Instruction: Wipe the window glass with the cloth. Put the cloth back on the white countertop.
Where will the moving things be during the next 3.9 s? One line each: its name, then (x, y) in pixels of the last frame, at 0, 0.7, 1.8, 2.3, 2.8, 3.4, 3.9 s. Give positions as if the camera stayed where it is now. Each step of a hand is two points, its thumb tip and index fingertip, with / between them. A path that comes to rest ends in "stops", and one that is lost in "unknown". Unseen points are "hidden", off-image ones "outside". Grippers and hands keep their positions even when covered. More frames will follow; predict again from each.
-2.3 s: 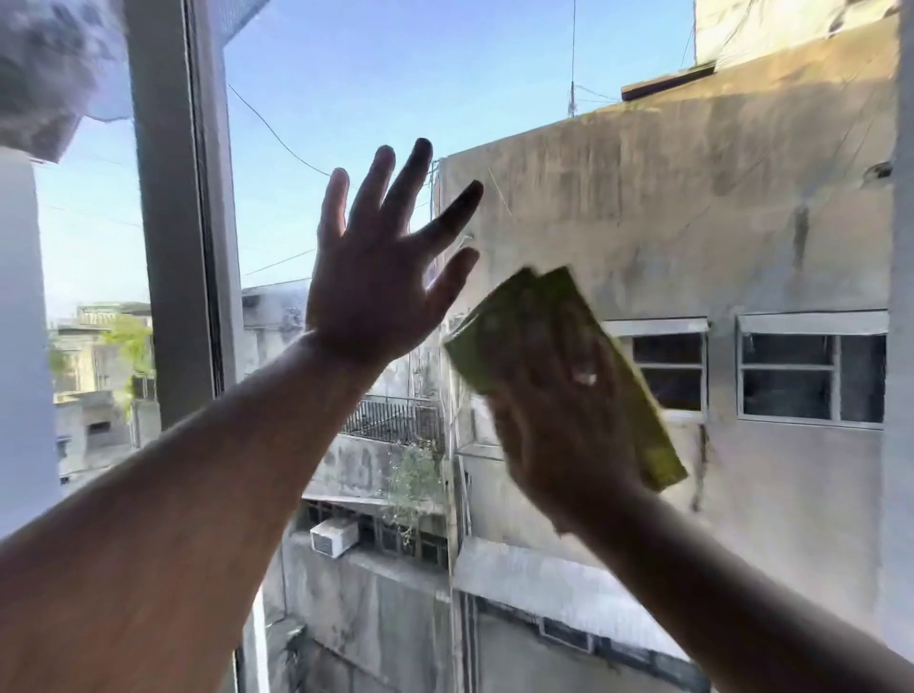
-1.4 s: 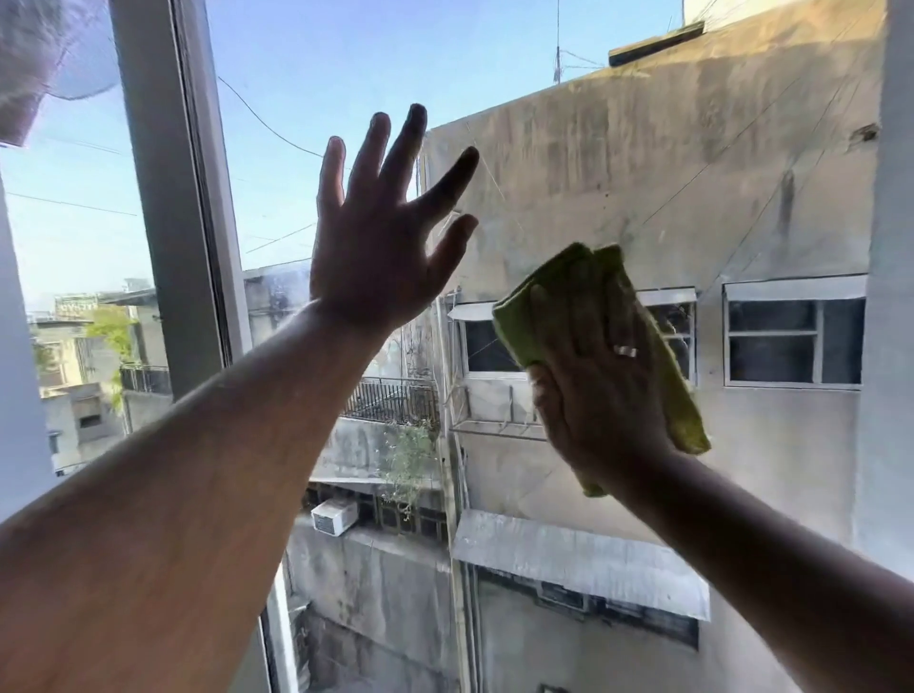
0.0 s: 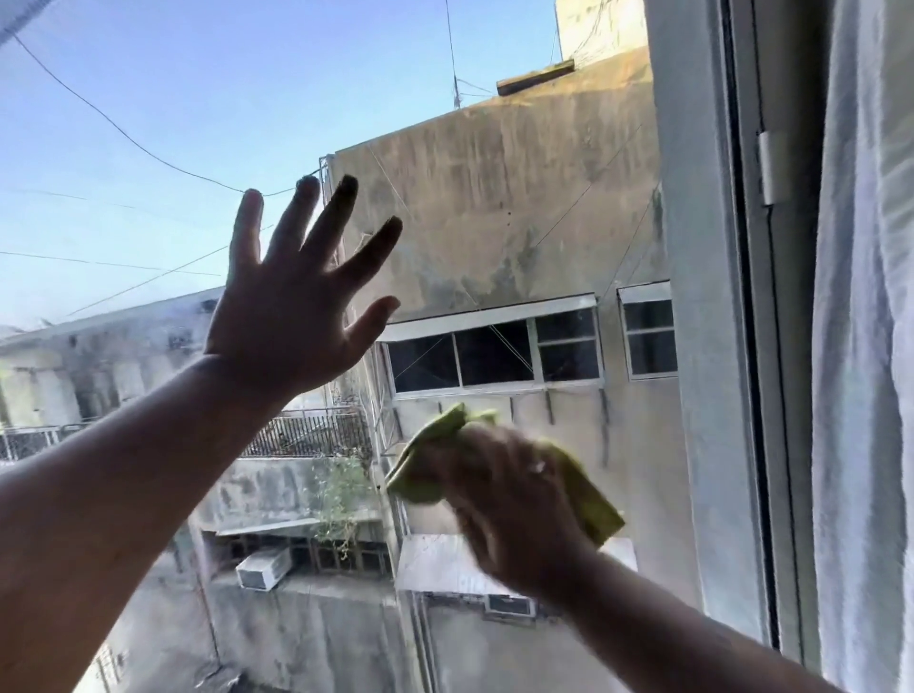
green cloth: (503, 483) (651, 321) (424, 412) (512, 356) (343, 600) (251, 684) hidden
left hand: (387, 294)/(382, 218) (391, 292)/(384, 214) (193, 289)/(172, 213) (196, 292)/(173, 217) (198, 302)/(173, 223) (176, 677)/(180, 655) unknown
right hand: (453, 483)/(435, 431) (609, 294)/(641, 237) (373, 420)/(338, 358) (453, 372)/(442, 304) (291, 660)/(236, 627) (276, 679)/(323, 538) unknown

